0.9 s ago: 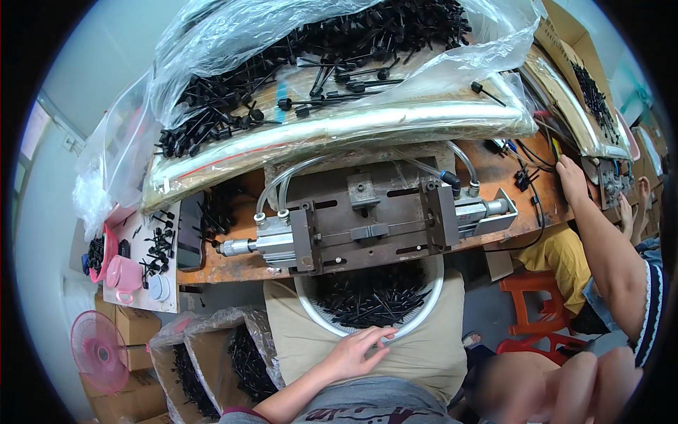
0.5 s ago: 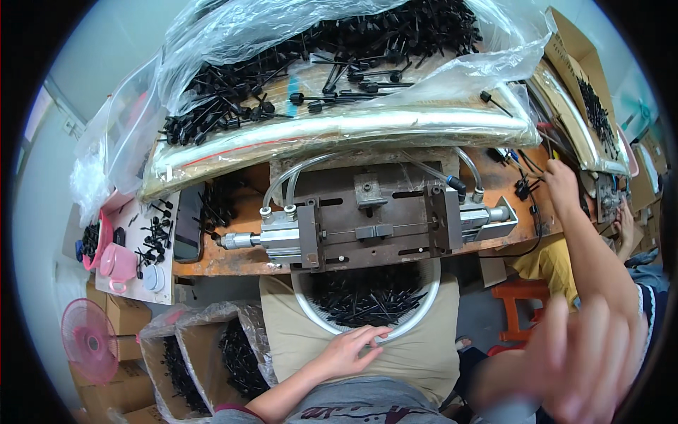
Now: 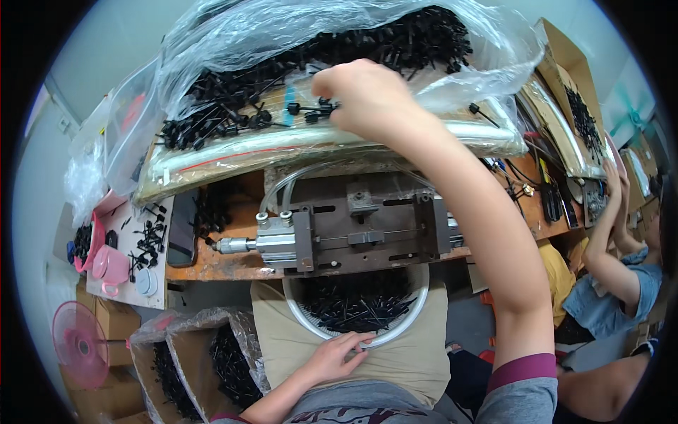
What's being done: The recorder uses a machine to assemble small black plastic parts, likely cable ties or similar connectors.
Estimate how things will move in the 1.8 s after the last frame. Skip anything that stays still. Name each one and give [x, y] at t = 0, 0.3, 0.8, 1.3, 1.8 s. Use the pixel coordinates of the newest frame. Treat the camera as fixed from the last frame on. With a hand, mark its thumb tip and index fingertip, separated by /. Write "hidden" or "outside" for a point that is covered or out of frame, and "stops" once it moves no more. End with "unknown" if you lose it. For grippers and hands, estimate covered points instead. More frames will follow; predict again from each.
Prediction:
small bunch of black plastic stem parts: [311, 111] [310, 107] [428, 37] [374, 290] hidden
left hand: [365, 355]/[374, 336] [363, 357]/[372, 338] [370, 356]/[379, 339] [373, 318]/[360, 286] [364, 301]/[362, 273]
right hand: [345, 109]/[322, 94] [335, 103]/[326, 98] [391, 45]/[393, 47] [367, 296]/[366, 277] [381, 290]/[395, 269]

